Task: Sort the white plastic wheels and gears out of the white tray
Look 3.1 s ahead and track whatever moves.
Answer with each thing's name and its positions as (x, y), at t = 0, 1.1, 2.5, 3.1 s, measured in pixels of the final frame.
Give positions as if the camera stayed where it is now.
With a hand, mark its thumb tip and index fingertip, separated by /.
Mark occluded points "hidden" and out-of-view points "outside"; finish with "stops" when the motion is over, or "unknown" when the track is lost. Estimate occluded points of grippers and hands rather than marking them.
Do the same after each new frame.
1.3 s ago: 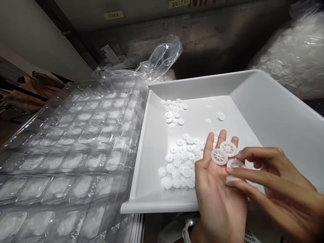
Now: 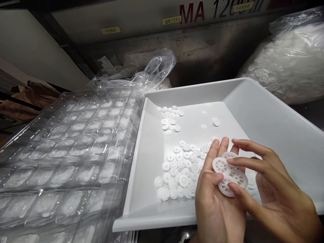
bunch of white plastic wheels: (229, 174) (223, 171) (221, 170) (219, 170)
left hand: (221, 169)/(218, 142) (209, 162)/(208, 146) (207, 160)/(204, 145) (204, 160)/(200, 149)
right hand: (230, 179)/(228, 165) (230, 171)/(225, 155) (234, 181)/(229, 176) (227, 182)/(225, 173)

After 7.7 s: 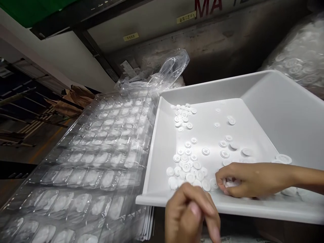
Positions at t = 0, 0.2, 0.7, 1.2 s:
bunch of white plastic wheels: (231, 182) (229, 173) (228, 159) (231, 160)
right hand: (230, 193)/(229, 196) (223, 179)/(221, 182) (229, 173)/(211, 154) (238, 161)/(228, 150)

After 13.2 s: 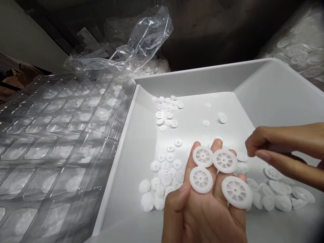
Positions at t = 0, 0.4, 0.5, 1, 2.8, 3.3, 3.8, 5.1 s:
bunch of white plastic wheels: hidden (217, 172) (218, 173) (219, 172) (217, 171) (217, 173) (283, 196) (285, 220)

